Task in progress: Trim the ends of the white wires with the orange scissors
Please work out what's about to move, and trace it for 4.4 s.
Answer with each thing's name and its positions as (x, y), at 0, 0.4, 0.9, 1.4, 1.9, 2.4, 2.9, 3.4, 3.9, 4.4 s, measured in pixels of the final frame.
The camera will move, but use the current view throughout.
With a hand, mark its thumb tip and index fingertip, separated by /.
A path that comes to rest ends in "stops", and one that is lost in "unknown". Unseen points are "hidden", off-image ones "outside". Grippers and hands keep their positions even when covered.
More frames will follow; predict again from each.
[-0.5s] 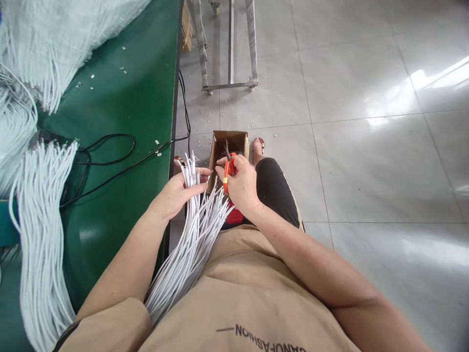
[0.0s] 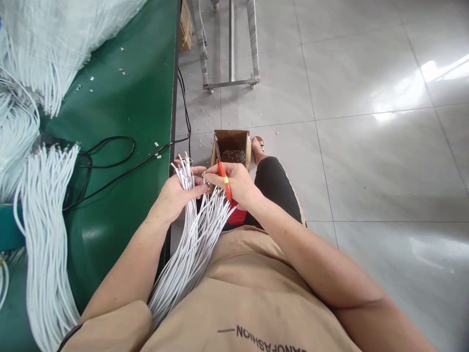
orange-handled scissors: (222, 170) (222, 181) (220, 182) (220, 182) (228, 166) (226, 168) (225, 168) (226, 173) stops
right hand: (203, 177)/(206, 179) (218, 181)/(225, 187) (219, 187)/(227, 190) (222, 188)/(228, 190) (214, 174)/(209, 175) (209, 175)/(212, 182) (208, 175)/(211, 179) (211, 179)/(213, 180) (212, 179)/(211, 181) (209, 177)/(209, 178)

